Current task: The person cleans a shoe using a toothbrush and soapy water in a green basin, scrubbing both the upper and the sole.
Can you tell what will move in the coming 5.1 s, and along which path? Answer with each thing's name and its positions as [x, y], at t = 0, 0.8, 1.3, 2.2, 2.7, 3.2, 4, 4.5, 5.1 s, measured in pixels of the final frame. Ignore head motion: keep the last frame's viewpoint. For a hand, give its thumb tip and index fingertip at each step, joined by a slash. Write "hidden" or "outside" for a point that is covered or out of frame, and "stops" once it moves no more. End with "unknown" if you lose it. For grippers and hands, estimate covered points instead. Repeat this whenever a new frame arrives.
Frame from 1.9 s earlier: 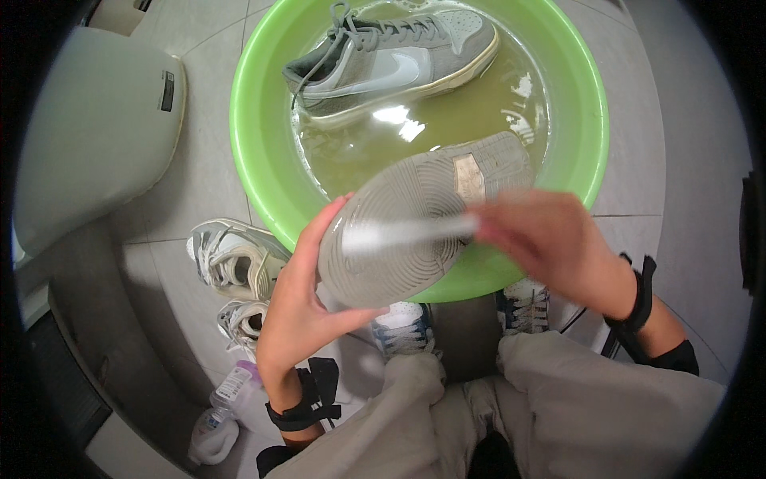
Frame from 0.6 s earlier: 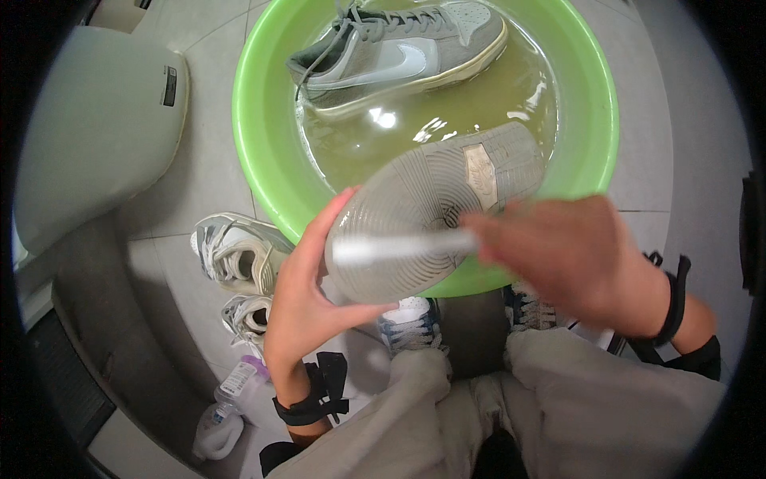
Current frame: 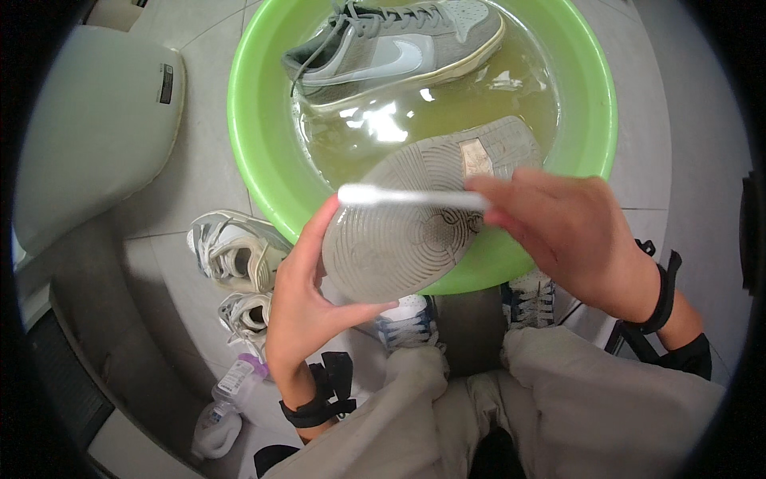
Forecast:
gray sneaker: [425, 206] [421, 192] [421, 187] [434, 184] [445, 186] [443, 177] stops
white toothbrush: [429, 199] [462, 199] [452, 198] [456, 298] [504, 216] [497, 256] [501, 198] [462, 267] [454, 258]
left hand: [394, 310]/[344, 196] [388, 300]/[335, 178] [380, 288]/[333, 170] [417, 282]/[340, 194] [433, 269]/[348, 189] [432, 267]/[351, 193] [430, 266]/[348, 201] stops
right hand: [495, 253]/[479, 222] [520, 243]/[505, 214] [515, 216]/[513, 211] [521, 305]/[520, 294] [555, 243]/[549, 230] [561, 275]/[563, 260] [555, 261]/[538, 223] [528, 296]/[518, 259] [515, 279]/[505, 260]

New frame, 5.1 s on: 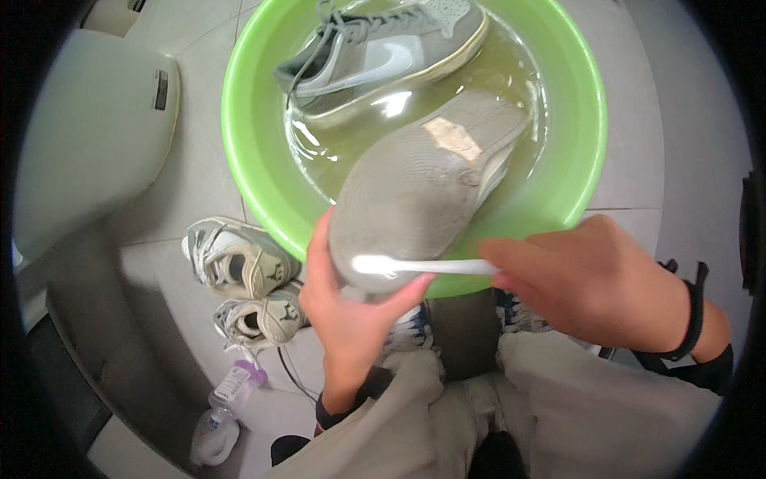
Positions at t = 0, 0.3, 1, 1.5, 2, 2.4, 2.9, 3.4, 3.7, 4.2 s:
gray sneaker: [423, 188] [431, 197] [441, 211] [439, 211] [444, 210] [440, 211] [441, 210] [442, 210] [441, 210] [440, 199]
white toothbrush: [440, 266] [434, 292] [444, 297] [450, 301] [440, 288] [458, 309] [457, 273] [454, 260] [449, 247] [494, 266]
left hand: [419, 275]/[333, 213] [431, 284]/[345, 214] [434, 297]/[353, 215] [433, 298]/[358, 216] [432, 298]/[361, 216] [441, 295]/[361, 214] [438, 295]/[362, 215] [439, 298]/[362, 217] [440, 298]/[362, 218] [440, 296]/[350, 221]
right hand: [502, 284]/[491, 266] [521, 293]/[503, 269] [522, 260]/[504, 242] [524, 258]/[508, 245] [527, 277]/[503, 260] [530, 288]/[512, 267] [531, 277]/[513, 255] [527, 269]/[522, 251] [520, 267]/[519, 250] [545, 286]/[535, 277]

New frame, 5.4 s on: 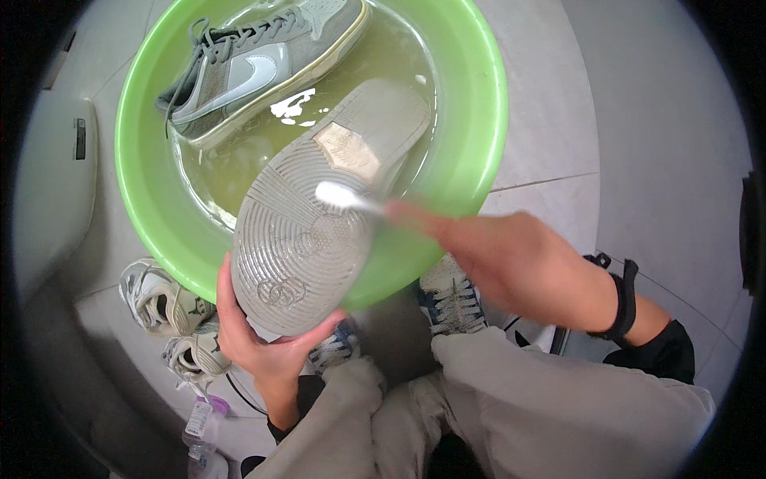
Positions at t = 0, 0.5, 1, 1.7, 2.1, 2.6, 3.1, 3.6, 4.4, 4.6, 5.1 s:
white toothbrush: [395, 211] [381, 240] [388, 276] [416, 217] [394, 296] [392, 280] [381, 151] [334, 234] [365, 213] [368, 257] [365, 217]
left hand: [339, 307]/[228, 254] [351, 310]/[236, 258] [356, 313]/[238, 256] [354, 310]/[240, 255] [357, 311]/[243, 254] [362, 301]/[248, 250] [357, 296]/[244, 247] [356, 295]/[246, 249] [358, 301]/[248, 247] [355, 306]/[249, 248] [352, 309]/[244, 252]
right hand: [468, 262]/[400, 211] [465, 271]/[383, 241] [472, 293]/[398, 262] [489, 280]/[418, 244] [481, 295]/[399, 266] [484, 282]/[397, 263] [446, 230]/[376, 176] [420, 241]/[338, 213] [449, 233]/[356, 222] [446, 248]/[356, 250] [451, 244]/[359, 224]

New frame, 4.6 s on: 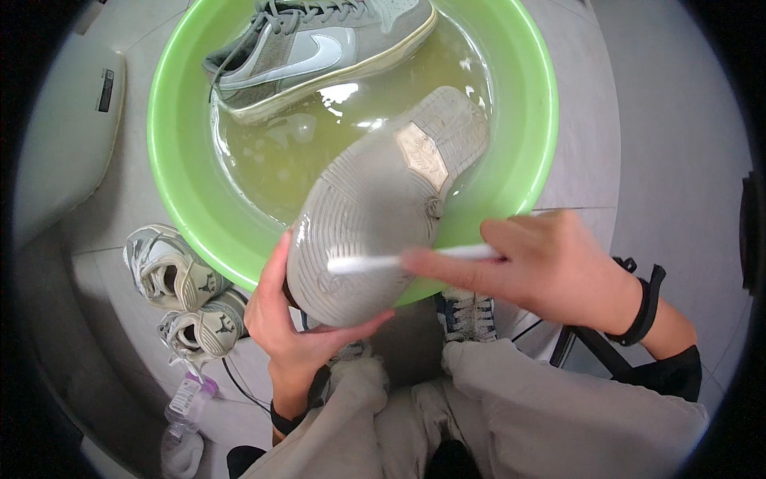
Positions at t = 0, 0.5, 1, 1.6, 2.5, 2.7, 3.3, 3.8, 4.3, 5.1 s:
white toothbrush: [416, 259] [416, 219] [423, 196] [420, 274] [418, 300] [445, 205] [452, 167] [412, 221] [418, 220] [426, 171]
left hand: [384, 306]/[285, 232] [380, 309]/[280, 235] [376, 311]/[275, 234] [375, 313]/[272, 239] [376, 312]/[271, 234] [373, 309]/[269, 235] [370, 310]/[263, 237] [368, 311]/[262, 237] [370, 312]/[262, 239] [374, 314]/[272, 240]
right hand: [489, 260]/[411, 250] [490, 257]/[415, 225] [497, 249]/[427, 203] [505, 288]/[426, 262] [515, 300]/[442, 271] [516, 269]/[447, 227] [510, 236]/[448, 189] [499, 261]/[425, 214] [499, 263]/[432, 213] [490, 223]/[443, 159]

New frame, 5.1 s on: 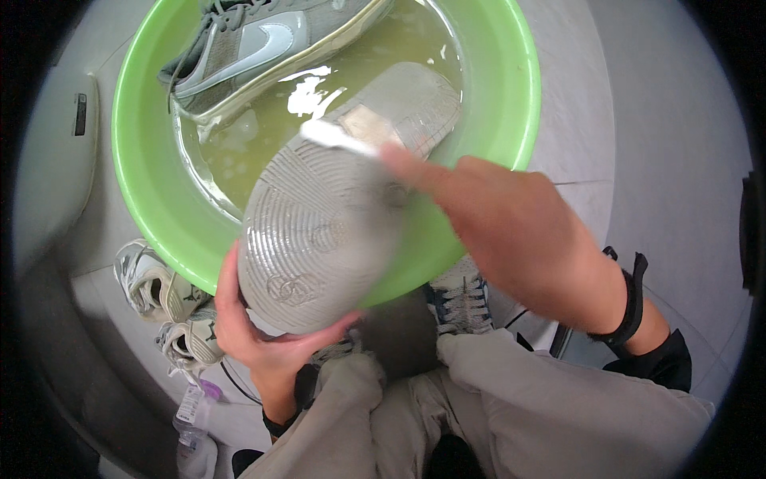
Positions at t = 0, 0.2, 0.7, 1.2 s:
white toothbrush: [387, 156] [380, 156] [400, 153] [343, 182]
right hand: [465, 206]/[401, 142] [466, 213]/[393, 155] [471, 203]/[401, 161] [453, 228]/[372, 179]

